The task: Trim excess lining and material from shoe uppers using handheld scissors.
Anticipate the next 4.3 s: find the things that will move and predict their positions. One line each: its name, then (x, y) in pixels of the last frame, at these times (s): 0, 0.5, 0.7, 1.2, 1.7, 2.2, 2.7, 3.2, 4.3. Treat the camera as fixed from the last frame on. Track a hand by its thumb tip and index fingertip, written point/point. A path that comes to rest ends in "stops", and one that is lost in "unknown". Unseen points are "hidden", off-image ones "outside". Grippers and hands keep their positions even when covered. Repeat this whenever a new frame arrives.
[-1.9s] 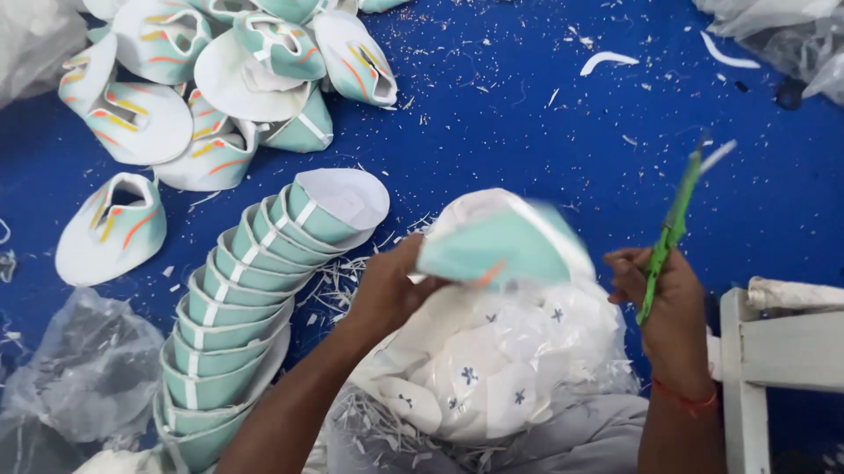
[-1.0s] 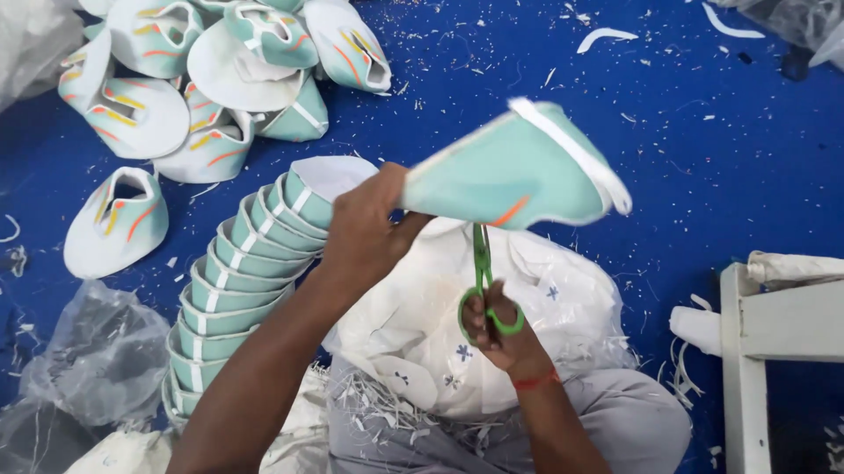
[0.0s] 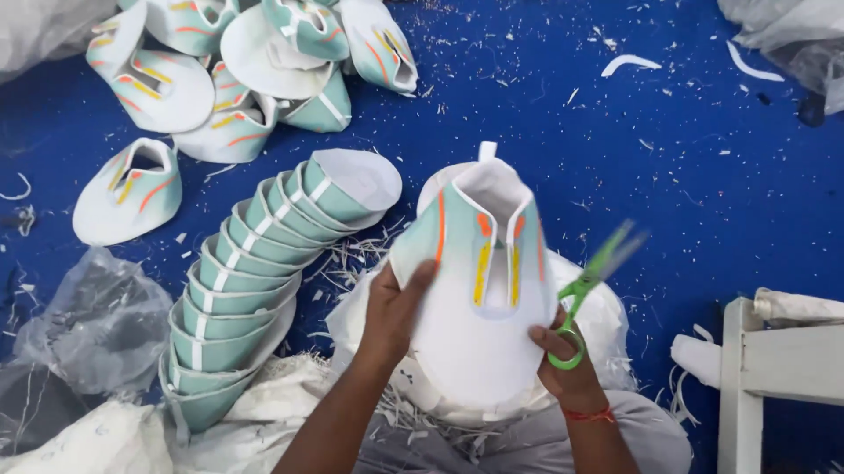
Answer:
mint and white shoe upper: (481, 283) (407, 225) (397, 220) (414, 231) (419, 232) (414, 231) (417, 233) (407, 222) (492, 293)
green-handled scissors: (584, 286) (516, 321) (485, 319) (490, 303) (490, 304) (482, 318) (481, 321) (526, 298) (616, 305)
left hand: (423, 263)/(424, 240) (403, 276)/(395, 253) (389, 281)/(377, 252) (411, 287)/(401, 258) (413, 287)/(407, 261) (415, 286)/(408, 263) (421, 292)/(413, 266) (423, 297)/(405, 257) (443, 302)/(443, 272)
right hand: (540, 333)/(528, 293) (498, 341)/(521, 334) (471, 362)/(504, 338) (474, 345)/(517, 343) (479, 338)/(518, 347) (465, 355)/(506, 349) (461, 357)/(502, 353) (497, 328)/(515, 334) (555, 334)/(551, 292)

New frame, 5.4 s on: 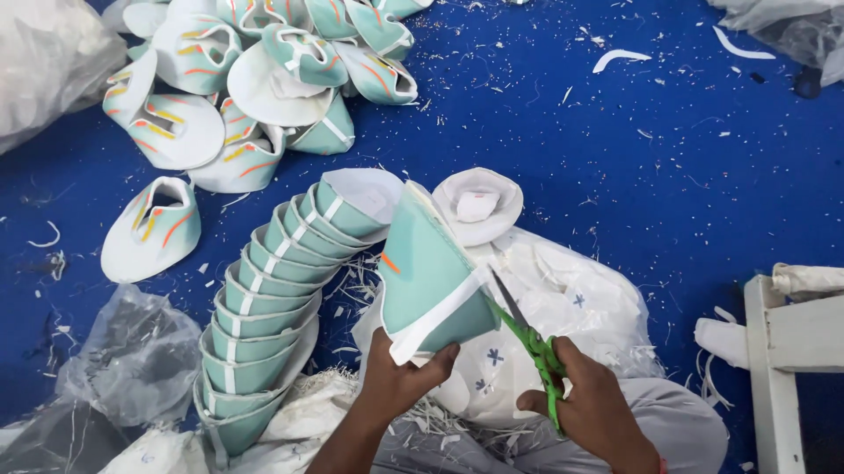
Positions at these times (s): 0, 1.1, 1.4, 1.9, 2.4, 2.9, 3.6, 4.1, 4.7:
mint and white shoe upper: (430, 276) (453, 276) (466, 278) (473, 296) (474, 306) (456, 281) (469, 283) (391, 320) (438, 360)
green-handled scissors: (531, 342) (532, 337) (543, 325) (556, 329) (532, 340) (534, 328) (561, 326) (674, 359) (603, 304)
left hand: (455, 352)/(450, 325) (462, 355)/(455, 315) (471, 388)/(475, 356) (471, 397)/(475, 368) (457, 396)/(471, 379) (445, 385)/(461, 362) (452, 389)/(468, 372) (322, 324)/(328, 323) (307, 281)/(346, 265)
right hand: (513, 403)/(549, 361) (518, 380)/(564, 380) (513, 380)/(565, 369) (534, 376)/(548, 382) (516, 393)/(538, 390) (512, 379)/(562, 372) (530, 369)/(549, 375) (600, 356)/(604, 355) (570, 352)/(566, 349)

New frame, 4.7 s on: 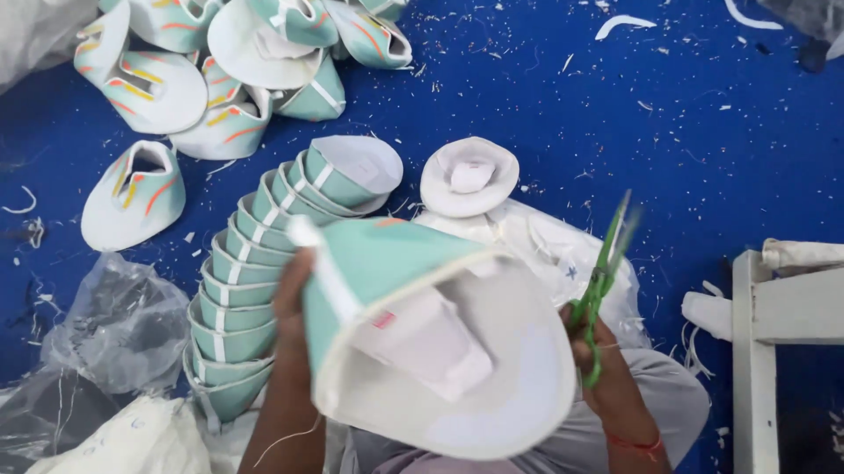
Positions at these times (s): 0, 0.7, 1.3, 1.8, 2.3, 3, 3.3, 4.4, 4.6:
mint and white shoe upper: (435, 336) (517, 276) (445, 218) (445, 220) (450, 224) (444, 228) (448, 222) (476, 254) (486, 253)
green-handled scissors: (600, 283) (664, 310) (542, 318) (539, 319) (532, 322) (524, 320) (523, 325) (524, 318) (508, 314)
left hand: (303, 252)/(344, 237) (459, 312)/(462, 284) (410, 282)/(413, 263) (410, 283)/(416, 263) (415, 285)/(420, 268) (420, 292)/(427, 274) (422, 290)/(431, 275) (446, 303)/(456, 300) (453, 314)/(464, 303)
right hand: (565, 330)/(561, 328) (585, 339)/(585, 299) (545, 347)/(582, 360) (550, 349)/(581, 361) (529, 358)/(572, 362) (518, 354)/(556, 361) (513, 365)/(554, 365) (500, 367)/(546, 353) (491, 361)/(534, 348)

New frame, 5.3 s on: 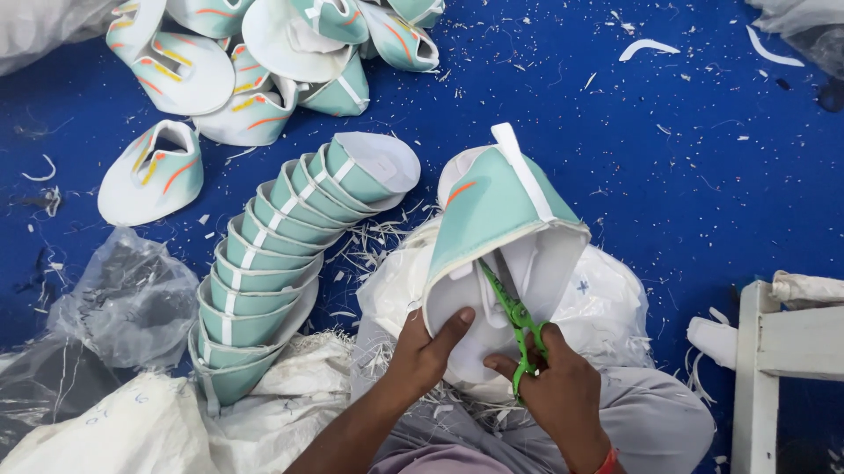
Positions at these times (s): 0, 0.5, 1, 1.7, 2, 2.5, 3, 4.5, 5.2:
mint and white shoe upper: (501, 253) (504, 256) (499, 250) (496, 245) (492, 245) (495, 248) (461, 231) (538, 337) (459, 363)
green-handled scissors: (514, 313) (517, 316) (514, 316) (493, 331) (494, 328) (493, 329) (521, 331) (636, 323) (527, 329)
left hand: (466, 312)/(476, 303) (466, 313)/(477, 305) (462, 307)/(471, 303) (466, 317)/(472, 308) (464, 315)/(471, 306) (464, 316)/(472, 307) (435, 297)/(435, 276) (391, 274)/(393, 251) (479, 316)/(470, 252)
right hand: (486, 362)/(535, 352) (507, 354)/(542, 366) (489, 367)/(537, 361) (494, 373)/(484, 381) (484, 379)/(489, 388) (490, 374)/(483, 387) (502, 378)/(507, 382) (582, 340)/(575, 322) (505, 385)/(491, 371)

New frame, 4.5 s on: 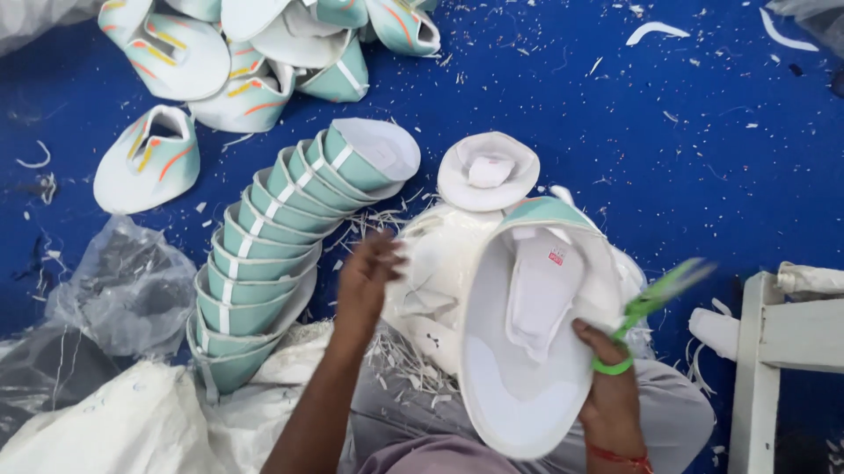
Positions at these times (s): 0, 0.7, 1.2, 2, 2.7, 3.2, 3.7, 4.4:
mint and white shoe upper: (538, 323) (457, 349) (435, 337) (424, 336) (408, 328) (431, 330) (447, 343) (433, 340)
green-handled scissors: (640, 309) (527, 314) (511, 336) (518, 331) (530, 335) (535, 326) (515, 325) (507, 334)
left hand: (389, 258)/(391, 235) (478, 302)/(469, 236) (461, 304)/(451, 248) (406, 337)/(400, 296) (401, 355)/(396, 318) (411, 339)/(406, 307) (411, 338)/(407, 309) (442, 273)/(436, 245)
right hand: (583, 326)/(577, 307) (503, 371)/(490, 356) (510, 396)/(533, 368) (514, 377)/(547, 364) (517, 375)/(567, 372) (539, 355)/(582, 374) (512, 376)/(535, 356) (505, 375)/(521, 350)

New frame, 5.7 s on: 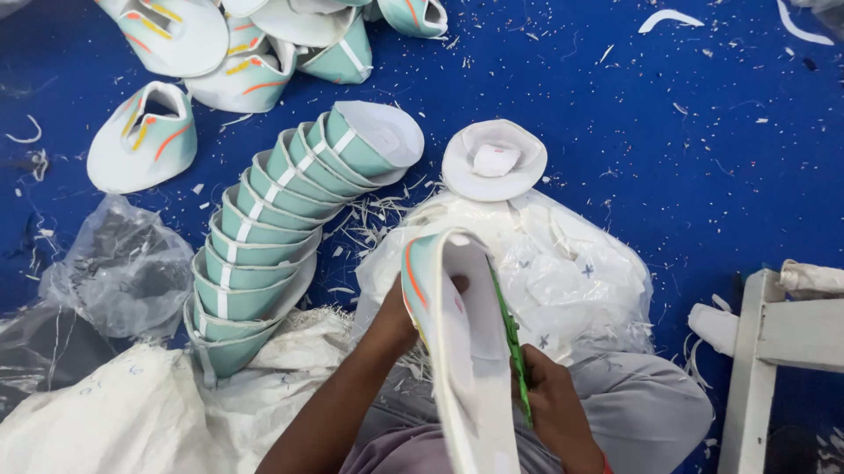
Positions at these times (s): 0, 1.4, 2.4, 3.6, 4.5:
mint and white shoe upper: (458, 342) (453, 334) (410, 336) (432, 333) (430, 236)
green-handled scissors: (513, 336) (502, 328) (497, 321) (512, 316) (558, 305)
left hand: (458, 284)/(459, 257) (441, 271)/(443, 259) (406, 323)/(411, 309) (409, 334)/(415, 318) (443, 290)/(448, 273)
right hand: (511, 386)/(515, 381) (498, 379)/(512, 371) (483, 367)/(515, 368) (485, 370)/(524, 360) (538, 348)/(539, 354)

